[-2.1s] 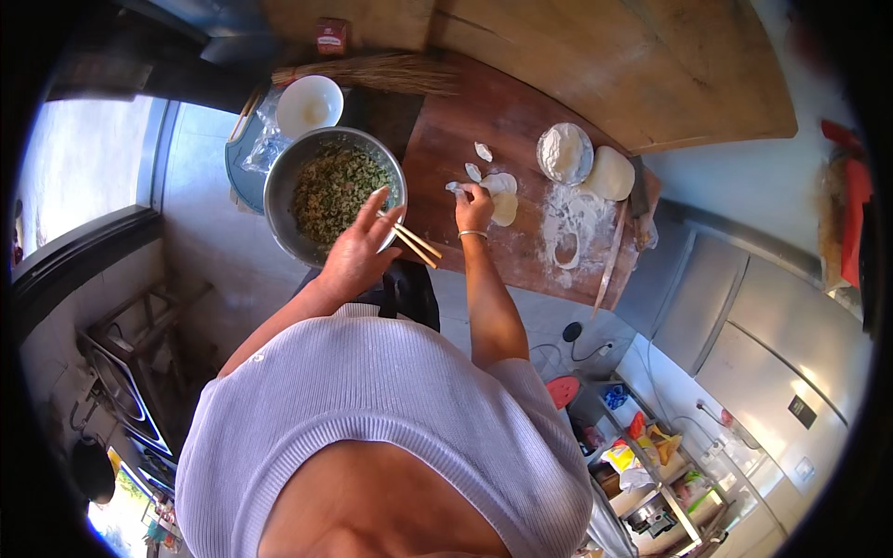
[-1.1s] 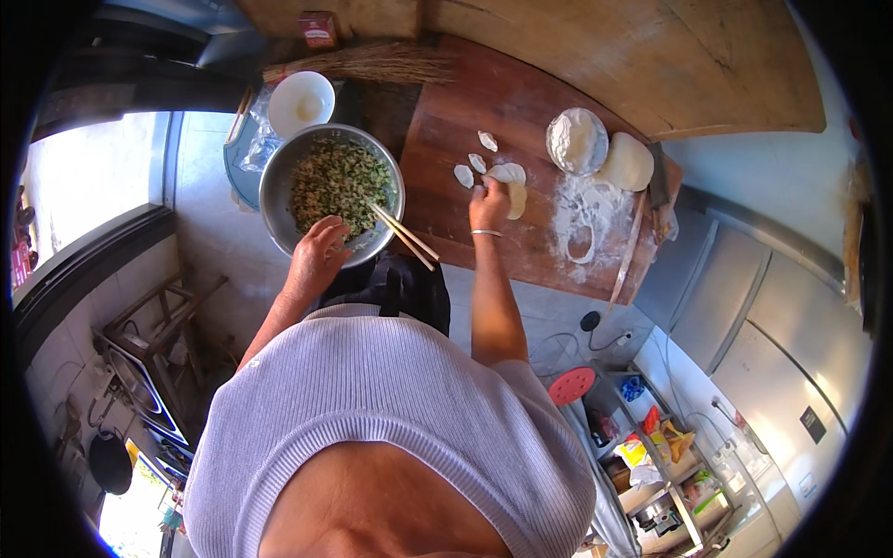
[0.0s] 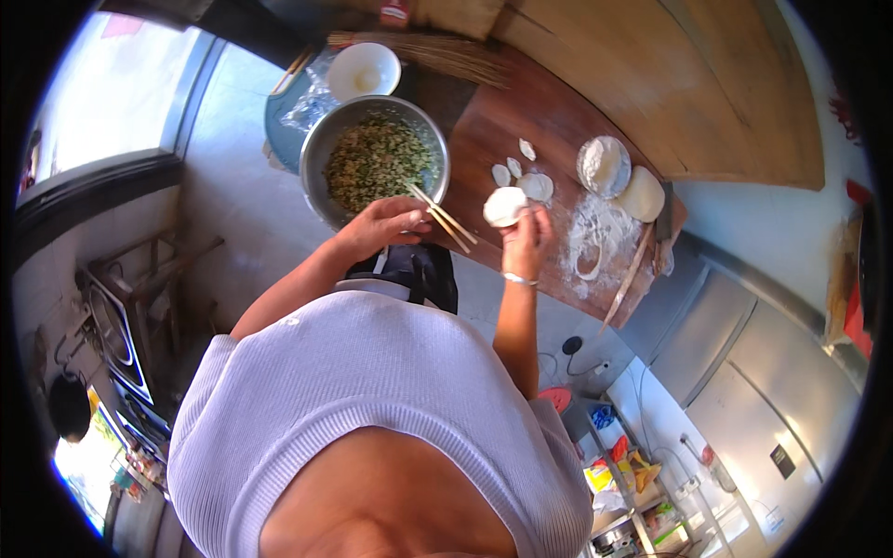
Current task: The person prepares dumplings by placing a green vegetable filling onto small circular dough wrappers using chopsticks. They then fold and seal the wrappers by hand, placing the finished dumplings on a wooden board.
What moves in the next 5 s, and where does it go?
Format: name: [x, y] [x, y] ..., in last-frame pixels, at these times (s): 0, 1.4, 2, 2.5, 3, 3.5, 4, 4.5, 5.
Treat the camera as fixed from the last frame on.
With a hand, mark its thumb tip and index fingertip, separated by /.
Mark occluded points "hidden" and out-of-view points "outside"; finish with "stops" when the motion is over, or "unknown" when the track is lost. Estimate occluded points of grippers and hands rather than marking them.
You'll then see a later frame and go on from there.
pair of wooden chopsticks: [441, 216] [410, 188] [423, 196] [414, 229] [401, 227] [390, 222] [365, 226] [367, 217] [339, 221]
round dough wrapper: [504, 206] [330, 219] [326, 205] [379, 184] [370, 181] [364, 176] [363, 177] [360, 186] [356, 188]
left hand: [418, 213]/[428, 209] [317, 211]/[331, 204] [306, 192]/[325, 190] [373, 197]/[378, 173] [360, 195]/[368, 165] [355, 194]/[362, 162] [355, 191]/[360, 161] [329, 168]/[359, 171] unknown
right hand: [525, 209]/[521, 198] [400, 174]/[401, 181] [443, 178]/[436, 184] [440, 218]/[435, 214] [451, 217]/[445, 210] [460, 211]/[452, 212] [444, 214]/[440, 214] [490, 199]/[469, 203] [472, 192]/[458, 202]

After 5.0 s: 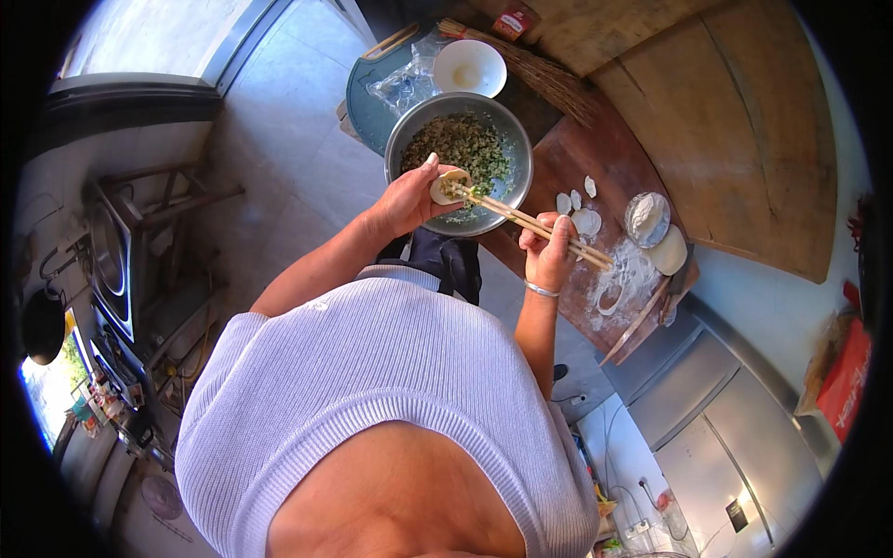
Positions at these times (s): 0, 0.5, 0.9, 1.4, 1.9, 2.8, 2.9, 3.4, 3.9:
pair of wooden chopsticks: [533, 226] [542, 211] [496, 201] stops
round dough wrapper: [442, 178] [438, 179] [443, 184] [459, 189] [460, 200] [465, 211] [476, 209] [469, 194] [466, 206]
right hand: [566, 218]/[548, 222] [560, 204]/[544, 204] [517, 228]/[513, 229] [468, 222]/[482, 214] [466, 210]/[482, 208] [475, 213]/[486, 206] [482, 210]/[492, 207] [488, 206]/[510, 179] [492, 210]/[507, 182]

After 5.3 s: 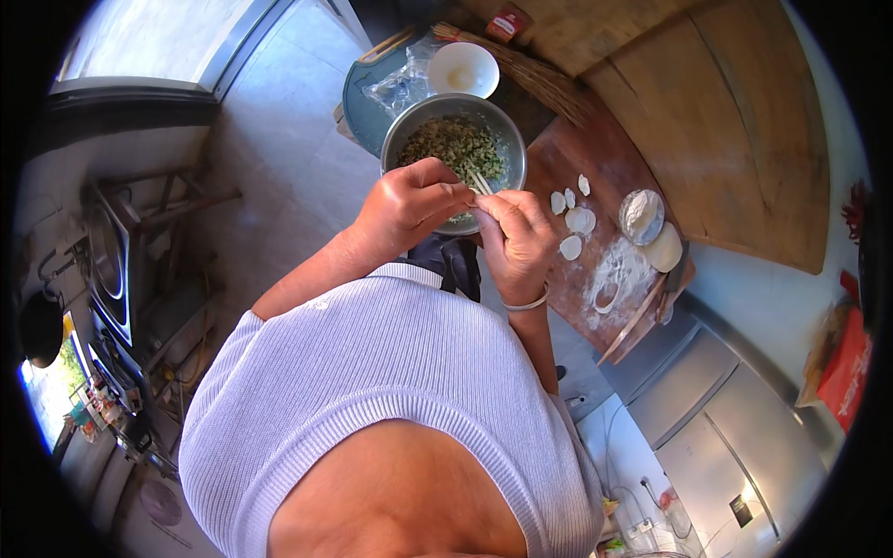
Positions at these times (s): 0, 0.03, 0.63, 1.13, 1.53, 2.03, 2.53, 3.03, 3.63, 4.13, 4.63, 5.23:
pair of wooden chopsticks: [483, 187] [483, 187] [483, 187] [483, 187] [483, 187] [483, 187] [483, 187] [483, 187] [475, 192] [472, 193] [499, 207] [510, 252]
round dough wrapper: [470, 204] [472, 204] [491, 200] [544, 208] stops
round dough wrapper: [571, 247] [571, 247] [571, 247] [571, 247] [571, 247] [563, 247] [564, 219] [421, 180] [379, 187] [380, 190] [386, 183] [453, 170]
left hand: [461, 212]/[469, 193] [463, 212]/[469, 196] [473, 200]/[495, 163] [508, 247]/[535, 206] [476, 208]/[489, 186] [454, 200]/[463, 184] [467, 208]/[471, 203] [415, 170]/[425, 164] [379, 191]/[387, 172] [374, 183]/[384, 173] [384, 185]/[392, 169] [447, 180]/[460, 156]
right hand: [479, 210]/[485, 196] [480, 211]/[485, 198] [490, 206]/[499, 193] [542, 214]/[545, 210] [537, 220]/[543, 216] [558, 247]/[572, 252] [562, 225]/[565, 226] [490, 227]/[492, 222] [472, 183]/[470, 184] [482, 176]/[470, 185] [522, 194]/[504, 197] [499, 243]/[505, 236]

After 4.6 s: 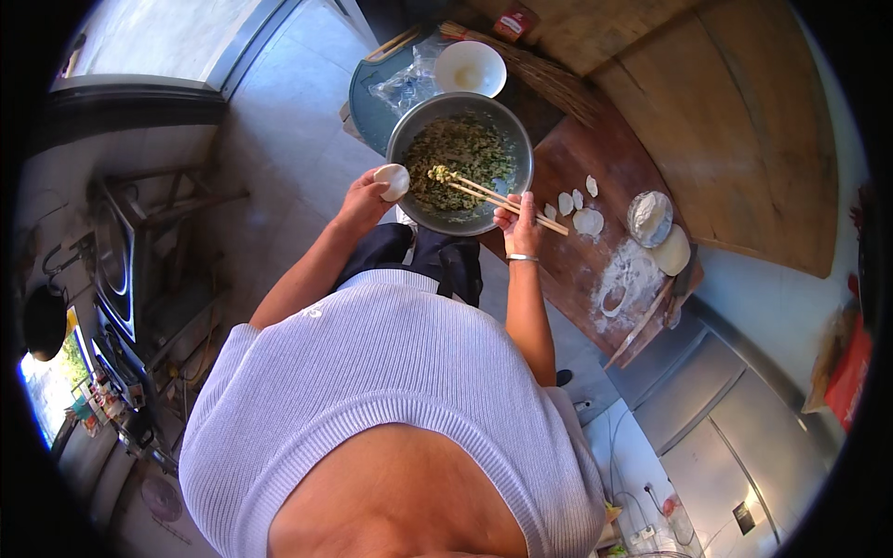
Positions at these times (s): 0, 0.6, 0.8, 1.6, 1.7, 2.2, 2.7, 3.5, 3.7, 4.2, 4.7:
pair of wooden chopsticks: [505, 204] [512, 241] [534, 234] [538, 221] [537, 219] [553, 213] [488, 185] stops
round dough wrapper: [392, 181] [459, 168] [457, 172] [455, 191] [455, 193] [450, 184] [467, 193] [468, 208] [473, 207] stops
left hand: [391, 184]/[399, 168] [454, 178]/[467, 155] [446, 185]/[465, 159] [440, 176]/[466, 177] [435, 163]/[469, 178] [426, 162]/[457, 169] [445, 188]/[469, 173] [452, 194]/[472, 191] [458, 199]/[478, 194] [473, 226]/[482, 200] [473, 220]/[485, 197]
right hand: [530, 194]/[512, 197] [506, 242]/[512, 234] [555, 239]/[543, 234] [592, 220]/[565, 224] [592, 219]/[566, 223] [597, 221]/[573, 221] [514, 229]/[511, 228] [466, 229]/[476, 216] [468, 225]/[481, 214] [478, 216]/[502, 196] [485, 214]/[506, 205]

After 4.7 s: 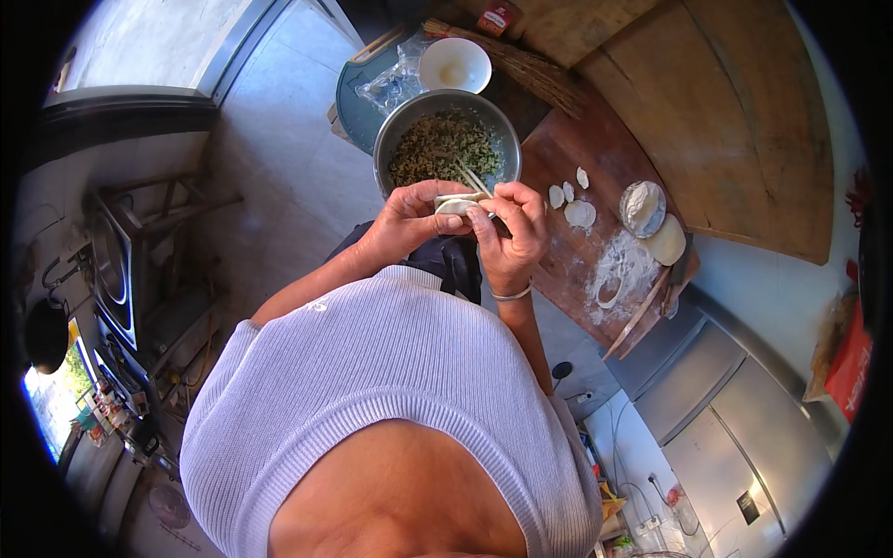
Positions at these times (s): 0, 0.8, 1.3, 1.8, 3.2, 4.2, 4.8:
round dough wrapper: [459, 205] [461, 194] [458, 183] [461, 203] [471, 204] [545, 213] [554, 223]
left hand: [457, 218]/[469, 194] [452, 212]/[459, 186] [431, 180]/[444, 171] [434, 203]/[442, 188] [454, 205]/[461, 192] [531, 228]/[558, 215] [469, 198]/[484, 174]
right hand: [469, 211]/[490, 201] [472, 204]/[479, 195] [478, 203]/[497, 178] [478, 212]/[482, 184] [477, 205]/[482, 196] [543, 219]/[551, 208] [560, 219]/[570, 221]

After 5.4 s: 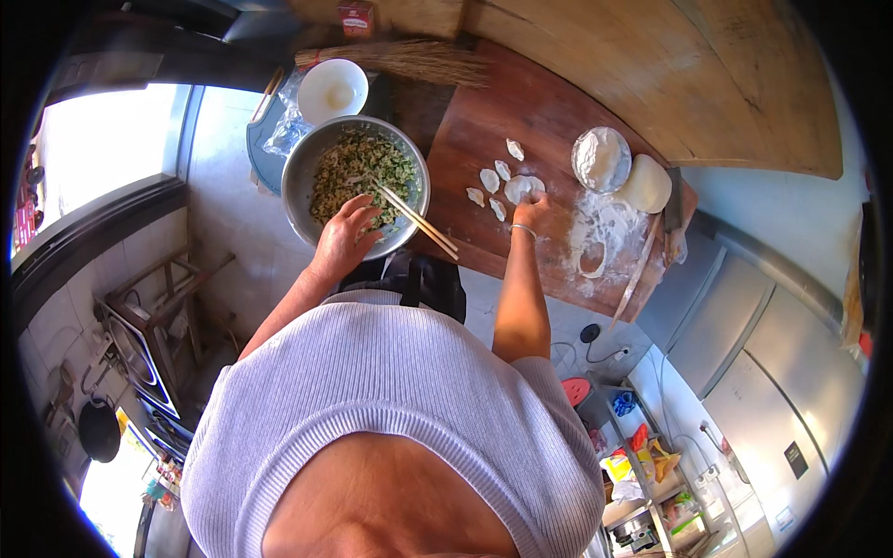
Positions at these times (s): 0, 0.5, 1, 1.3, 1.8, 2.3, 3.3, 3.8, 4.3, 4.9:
pair of wooden chopsticks: [417, 220] [417, 220] [417, 220] [421, 217] [418, 193] [400, 198] [363, 272] [404, 234] [404, 232] [423, 218]
round dough wrapper: [523, 188] [530, 196] [344, 209] [316, 225] [319, 236] [295, 240] [324, 200] [302, 226] [290, 242] [287, 236]
left hand: [376, 236]/[378, 213] [373, 241]/[376, 222] [325, 182]/[364, 180] [308, 201]/[337, 194] [324, 220]/[327, 214] [299, 228]/[307, 217] [346, 200]/[350, 177] [318, 226]/[327, 196] [275, 203]/[321, 209] [276, 203]/[314, 206]
right hand: [524, 192]/[530, 193] [539, 195]/[542, 192] [367, 245]/[371, 233] [436, 224]/[440, 220] [413, 189]/[418, 185] [411, 179]/[404, 187] [377, 280]/[385, 270] [477, 234]/[457, 233] [466, 207]/[445, 218] [488, 193]/[466, 208]

